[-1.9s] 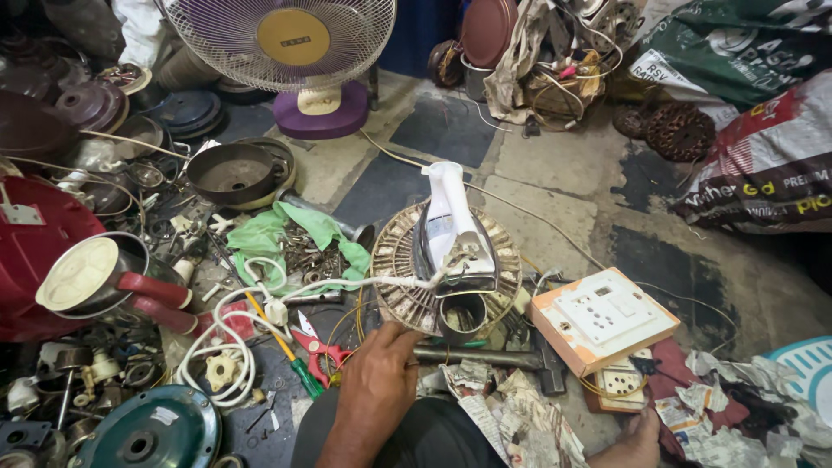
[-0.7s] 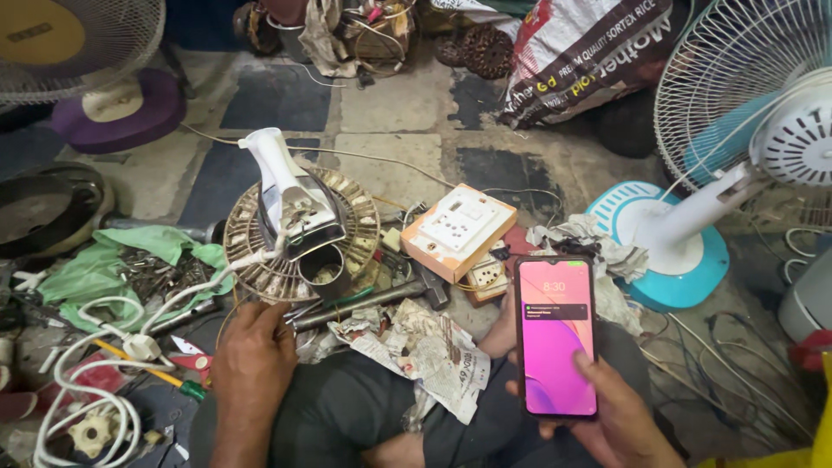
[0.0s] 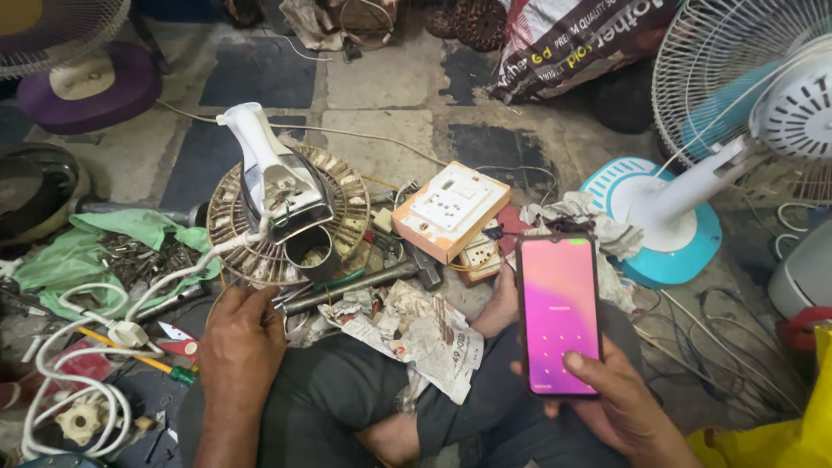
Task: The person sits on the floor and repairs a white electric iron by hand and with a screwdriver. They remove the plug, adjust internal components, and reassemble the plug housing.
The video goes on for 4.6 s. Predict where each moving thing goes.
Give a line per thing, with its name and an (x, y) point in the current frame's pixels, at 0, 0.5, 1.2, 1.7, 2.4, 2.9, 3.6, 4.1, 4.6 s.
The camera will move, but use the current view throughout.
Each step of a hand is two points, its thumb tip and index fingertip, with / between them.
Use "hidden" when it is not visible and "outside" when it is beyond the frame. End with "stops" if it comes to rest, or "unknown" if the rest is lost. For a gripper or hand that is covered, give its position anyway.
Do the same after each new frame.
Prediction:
smartphone with pink screen: (560, 316) hidden hidden (569, 353) (569, 353) hidden hidden hidden hidden
green-handled screwdriver with yellow shaft: hidden hidden hidden hidden hidden (383, 362) (402, 325) (401, 328) (412, 299)
small yellow tester screwdriver: hidden (293, 330) (393, 357) (439, 373) hidden hidden hidden hidden hidden
left hand: (271, 309)/(272, 290) (305, 306)/(300, 291) (371, 315)/(367, 308) (223, 314)/(225, 296) (241, 311)/(237, 298) (281, 308)/(294, 295) (299, 302)/(316, 296) (313, 303)/(329, 299) (322, 265)/(334, 261)
right hand: (577, 358)/(548, 326) (471, 289)/(485, 262) (477, 284)/(487, 260) (447, 396)/(440, 365) outside (440, 321)/(439, 289) (434, 338)/(430, 310) (423, 336)/(419, 306) (432, 329)/(429, 304)

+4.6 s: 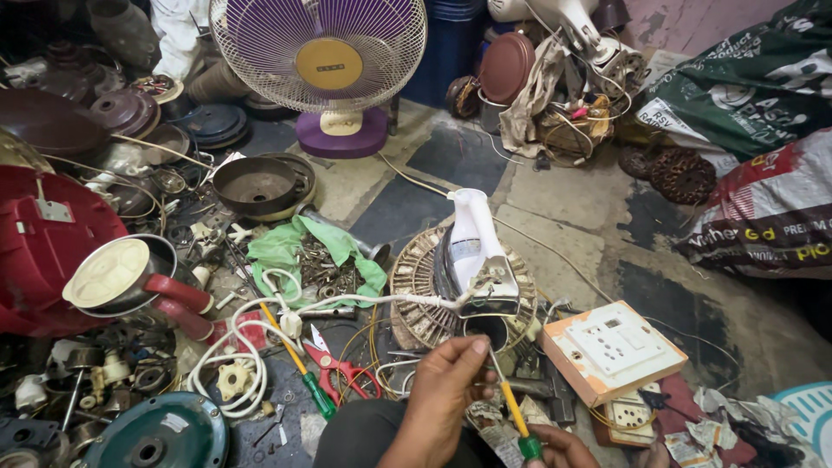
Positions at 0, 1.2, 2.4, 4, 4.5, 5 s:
green-handled screwdriver with yellow shaft: (517, 416) (530, 389) (554, 386) hidden hidden hidden
left hand: (477, 347)/(486, 347) (463, 297)/(460, 289) (486, 316)/(480, 299) (506, 307)/(521, 303) unknown
right hand: (529, 462)/(533, 432) (544, 432)/(549, 408) (566, 434)/(573, 408) unknown

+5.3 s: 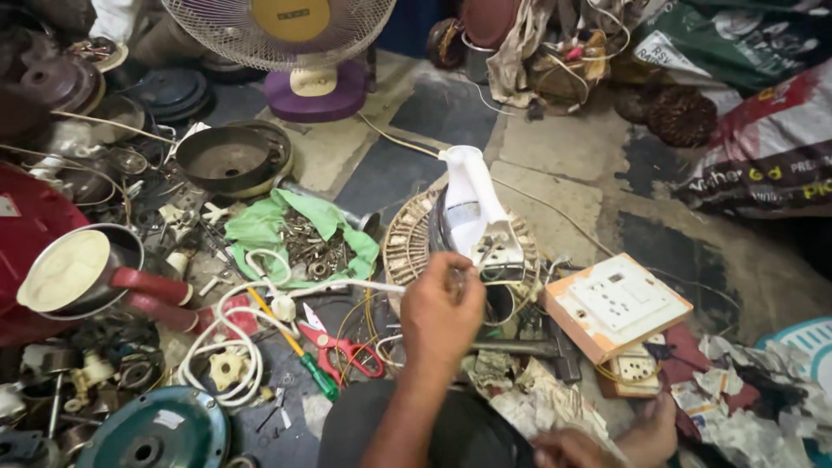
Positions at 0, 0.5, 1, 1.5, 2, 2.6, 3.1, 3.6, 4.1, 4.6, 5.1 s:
white electric iron: (476, 218) (472, 208) (470, 207) (471, 209) (470, 207) (470, 207) (470, 206) (473, 207) (472, 212) (469, 205) (467, 200)
left hand: (472, 272)/(465, 267) (489, 281)/(483, 261) (488, 276)/(482, 259) (502, 270)/(496, 257) (508, 268)/(503, 261) (506, 269)/(504, 258) (503, 265)/(501, 262) (501, 263)/(502, 271) (515, 278)/(512, 272) (513, 252)/(515, 248) (511, 253)/(513, 241)
right hand: (528, 431)/(523, 415) (498, 270)/(509, 261) (520, 255)/(516, 257) (524, 259)/(516, 261) (523, 260)/(513, 262) (526, 265)/(516, 262) (526, 260)/(517, 266) (526, 259)/(527, 276) (528, 271)/(524, 275) (546, 259)/(543, 260) (527, 255)/(534, 247)

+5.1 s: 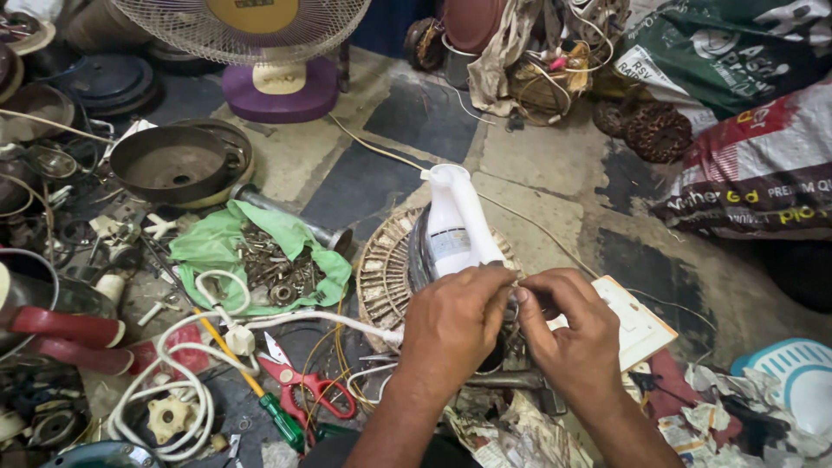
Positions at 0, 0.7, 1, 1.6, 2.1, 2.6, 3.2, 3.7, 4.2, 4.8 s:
left hand: (506, 292)/(508, 279) (504, 295)/(506, 287) (501, 302)/(508, 289) (490, 301)/(500, 287) (489, 302)/(494, 298) (491, 300)/(492, 293) (499, 298)/(498, 289) stops
right hand: (521, 292)/(528, 282) (527, 295)/(525, 297) (530, 292)/(528, 298) (517, 307)/(517, 292) (519, 291)/(516, 306) (518, 307)/(517, 288) (525, 301)/(523, 286) (521, 311)/(520, 291) (518, 309)/(523, 293) (526, 300)/(524, 290)

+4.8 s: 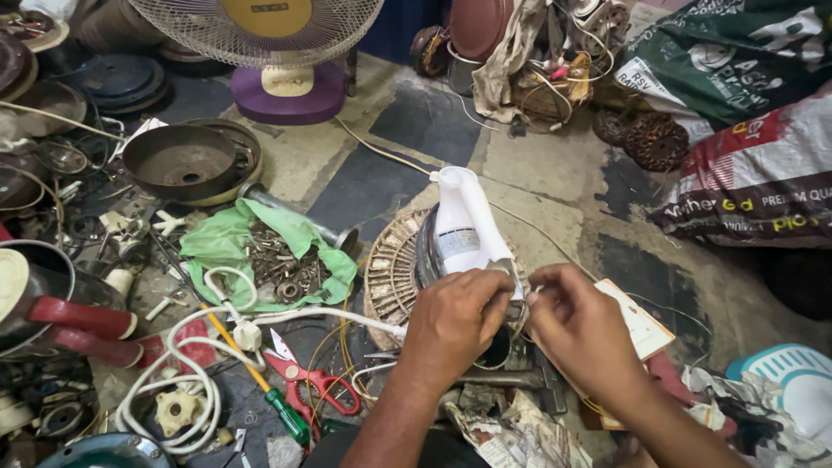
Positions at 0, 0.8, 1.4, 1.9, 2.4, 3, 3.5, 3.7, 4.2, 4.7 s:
right hand: (532, 298)/(530, 289) (528, 291)/(522, 301) (536, 292)/(525, 301) (528, 291)/(522, 295) (531, 286)/(529, 301) (531, 295)/(523, 298) (531, 296)/(526, 308) (535, 290)/(528, 301) (527, 300)/(524, 297) (527, 299)/(530, 294)

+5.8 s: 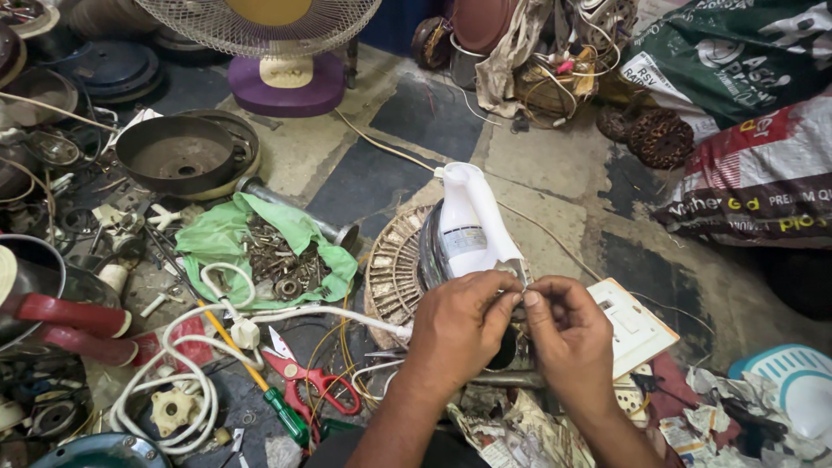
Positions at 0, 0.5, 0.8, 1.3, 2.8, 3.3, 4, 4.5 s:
left hand: (516, 296)/(514, 287) (515, 303)/(515, 291) (514, 306)/(510, 297) (511, 304)/(500, 295) stops
right hand: (529, 299)/(531, 290) (529, 303)/(528, 298) (529, 301)/(522, 305) (527, 303)/(528, 294) (525, 308)/(520, 308) (523, 304)/(518, 307) (533, 299)/(529, 309) (523, 311)/(526, 303)

